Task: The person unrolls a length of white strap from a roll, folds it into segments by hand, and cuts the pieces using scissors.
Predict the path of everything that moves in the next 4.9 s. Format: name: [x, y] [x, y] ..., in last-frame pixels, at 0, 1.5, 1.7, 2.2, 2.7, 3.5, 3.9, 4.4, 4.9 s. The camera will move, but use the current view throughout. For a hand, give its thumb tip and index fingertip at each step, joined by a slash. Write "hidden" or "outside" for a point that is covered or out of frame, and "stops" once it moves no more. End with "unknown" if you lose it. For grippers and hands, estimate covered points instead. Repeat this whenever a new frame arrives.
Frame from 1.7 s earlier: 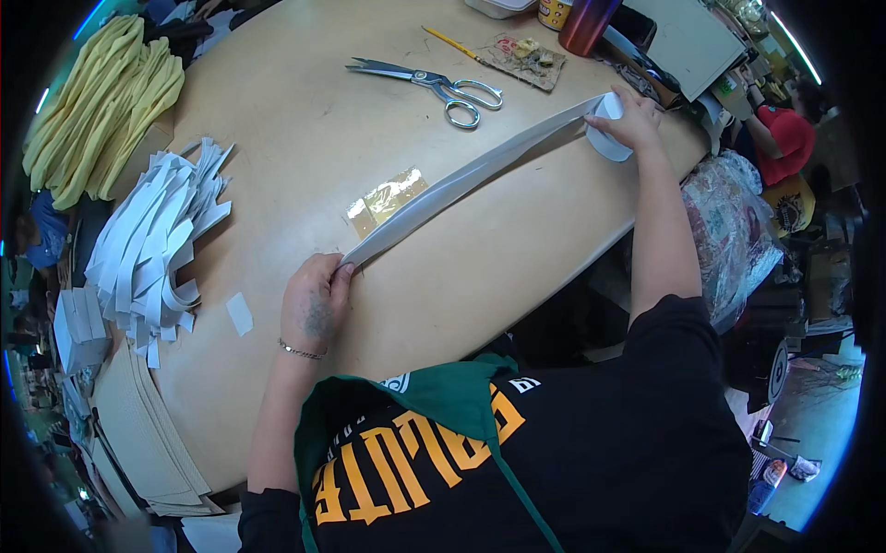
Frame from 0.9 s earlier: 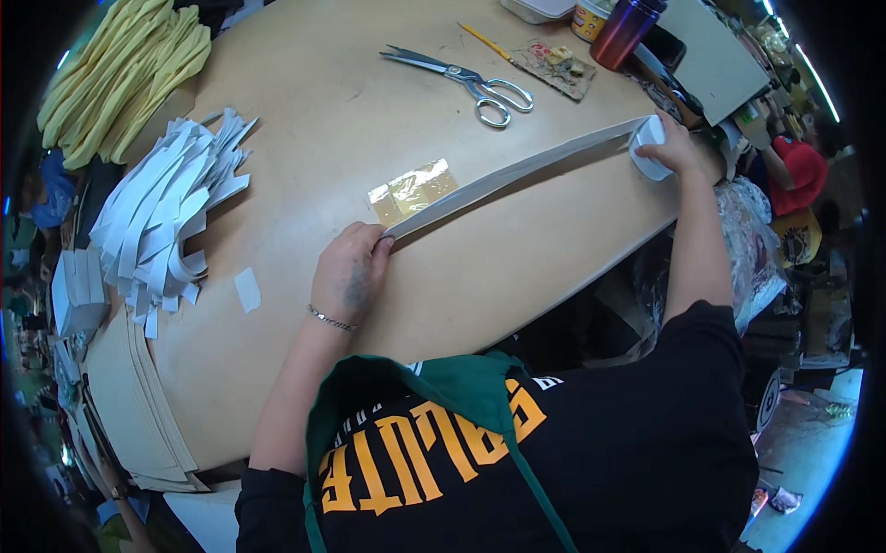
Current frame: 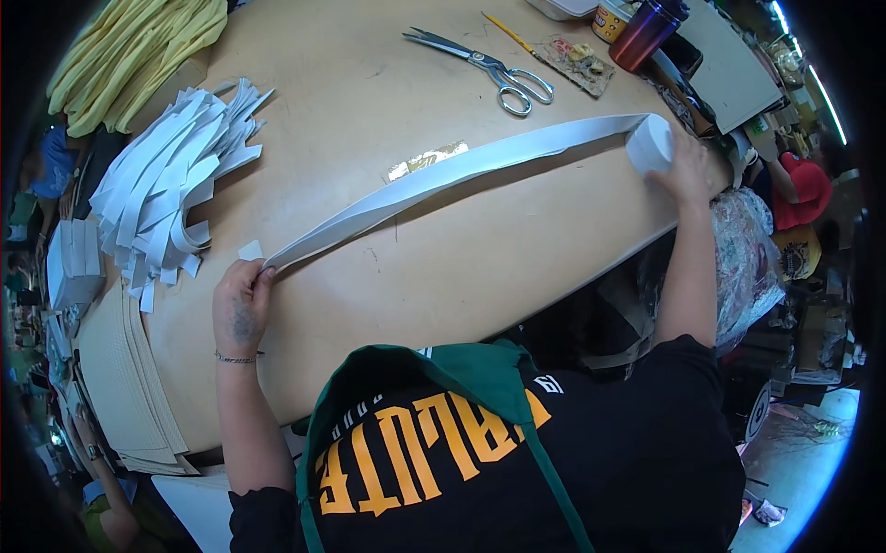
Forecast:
roll of white strap: [651, 145] [635, 148] [616, 146] [599, 152] [637, 143] [575, 158] [546, 166] [545, 166] [535, 169]
left hand: [271, 270]/[266, 268] [290, 241]/[288, 228] [290, 234]/[290, 221] [286, 222]/[286, 216] [266, 237]/[263, 233] [257, 261]/[239, 251] [292, 264]/[273, 240] [293, 260]/[274, 239] [280, 258]/[275, 250]
right hand: [648, 175]/[668, 125] [318, 224]/[324, 220] [321, 216]/[330, 217] [317, 236]/[287, 200] [540, 147]/[509, 112] [309, 249]/[293, 236] [307, 251]/[290, 237] [305, 245]/[291, 238] [306, 243]/[290, 238]

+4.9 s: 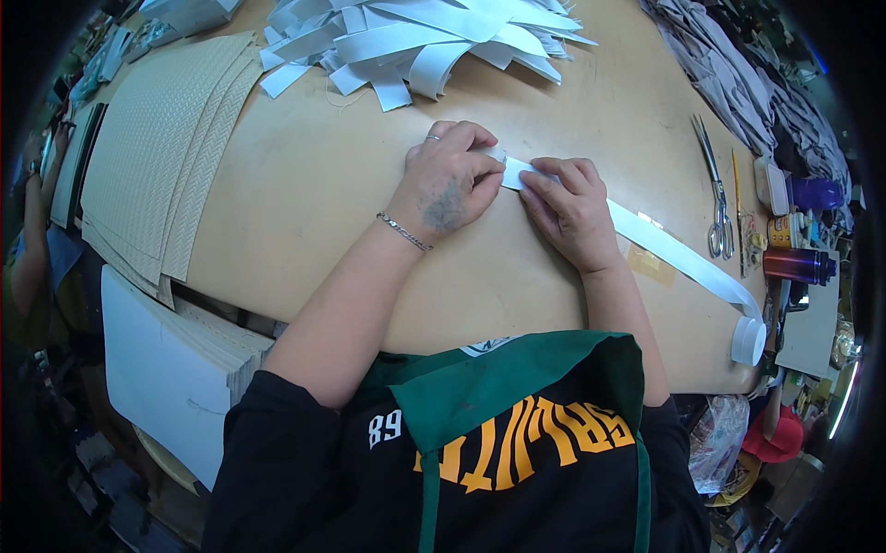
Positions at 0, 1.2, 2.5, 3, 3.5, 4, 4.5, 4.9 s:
roll of white strap: [748, 340] [748, 339] [746, 338] [749, 339] [763, 345] [768, 355] stops
left hand: [492, 180]/[494, 169] [486, 181]/[491, 171] [490, 180]/[490, 171] [489, 179]/[486, 171] [503, 208]/[518, 197] [499, 191]/[505, 189] [509, 193]/[518, 185] [608, 199]/[615, 170]
right hand: [529, 193]/[526, 178] [524, 193]/[523, 183] [524, 192]/[516, 174] [521, 191]/[514, 174] [519, 191]/[525, 170] [619, 231]/[621, 220] [606, 250]/[612, 229] [578, 252]/[595, 230]

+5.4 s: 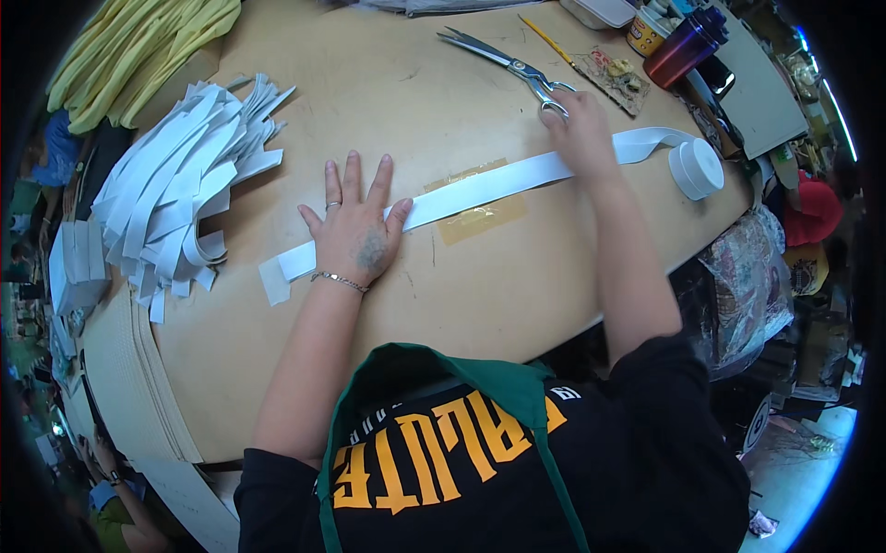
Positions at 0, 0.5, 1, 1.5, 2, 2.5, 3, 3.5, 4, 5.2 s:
metal scissors: [522, 71] [536, 77] [531, 343] [511, 329] [493, 304] [495, 302] [585, 203] [529, 79] stops
short white strap piece: hidden hidden hidden hidden hidden hidden [393, 221] [393, 221] [388, 223] [169, 161]
right hand: [547, 115]/[553, 95] [561, 103]/[572, 111] [565, 379]/[562, 392] [524, 336]/[529, 368] [501, 308]/[514, 346] [484, 324]/[507, 354] [605, 249]/[592, 263] [509, 134]/[498, 112] [446, 214]/[441, 189] [492, 208]/[495, 186]

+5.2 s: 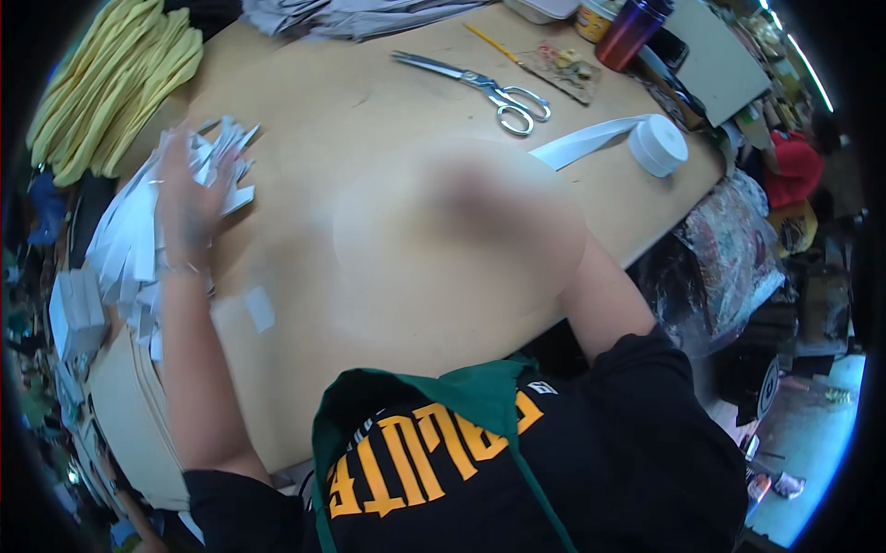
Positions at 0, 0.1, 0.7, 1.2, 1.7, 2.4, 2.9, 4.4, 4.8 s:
roll of white strap: [658, 145] [657, 149] [644, 150] [610, 143] [663, 141] [668, 154] [653, 144] [614, 176] [610, 176]
left hand: [231, 150]/[196, 118] [402, 221]/[376, 162] [306, 332]/[303, 331] [253, 347]/[253, 345] [331, 281]/[329, 277] [303, 324]/[300, 323] [296, 315]/[292, 314] [294, 287]/[294, 280] [293, 288]/[292, 281]
right hand: [456, 214]/[456, 193] [445, 220]/[447, 198] [571, 152]/[597, 90] [582, 162]/[592, 104] [664, 162]/[654, 111] [386, 283]/[362, 253] [539, 168]/[543, 154] [316, 293]/[287, 262] [314, 292]/[287, 265]

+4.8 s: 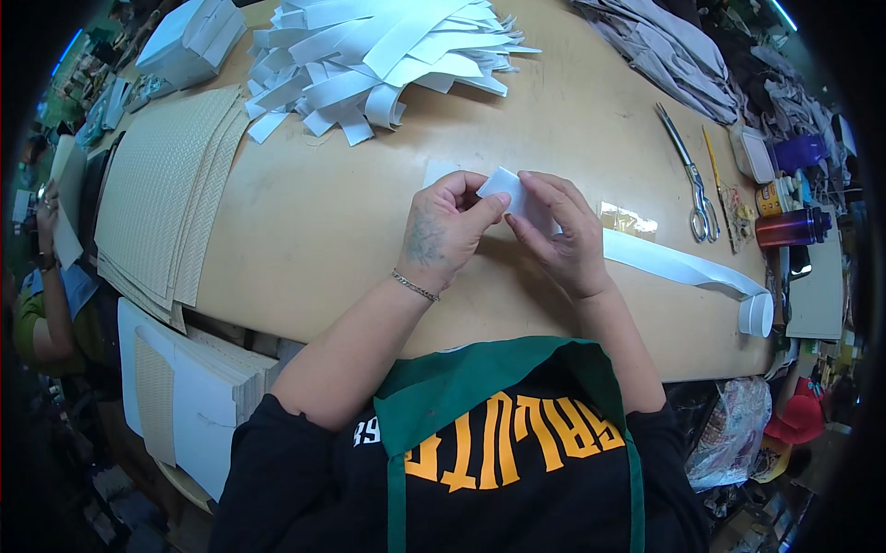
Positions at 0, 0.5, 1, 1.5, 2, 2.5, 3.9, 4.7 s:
roll of white strap: [755, 314] [752, 313] [743, 305] [739, 304] [721, 299] stops
left hand: [507, 198]/[503, 190] [446, 186]/[443, 178] [451, 213]/[458, 202] [450, 218]/[470, 199] [457, 222]/[478, 196] [458, 222]/[477, 195] [452, 221]/[465, 199] [452, 218]/[465, 197]
right hand: [514, 216]/[524, 177] [511, 201]/[506, 187] [501, 208]/[495, 196] [501, 210]/[493, 195] [508, 205]/[499, 188] [502, 206]/[497, 189] [501, 208]/[491, 182] [500, 208]/[480, 186]

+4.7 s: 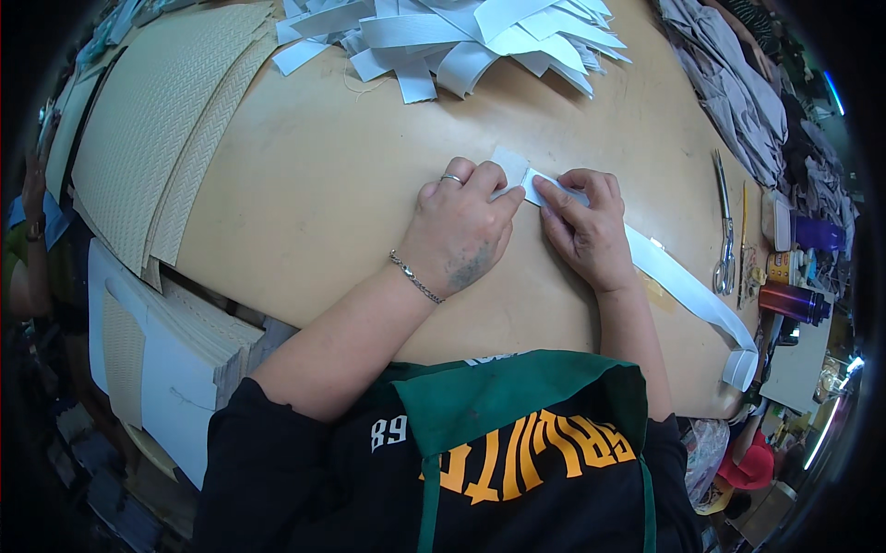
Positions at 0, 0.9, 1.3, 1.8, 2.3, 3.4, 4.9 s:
roll of white strap: [739, 368] [739, 369] [741, 369] [747, 375] [758, 383] [754, 382] [760, 369]
right hand: [549, 212]/[538, 185] [546, 212]/[537, 184] [543, 211]/[536, 184] [537, 206]/[533, 185] [528, 206]/[535, 185] [559, 218]/[554, 204] [630, 269]/[637, 256]

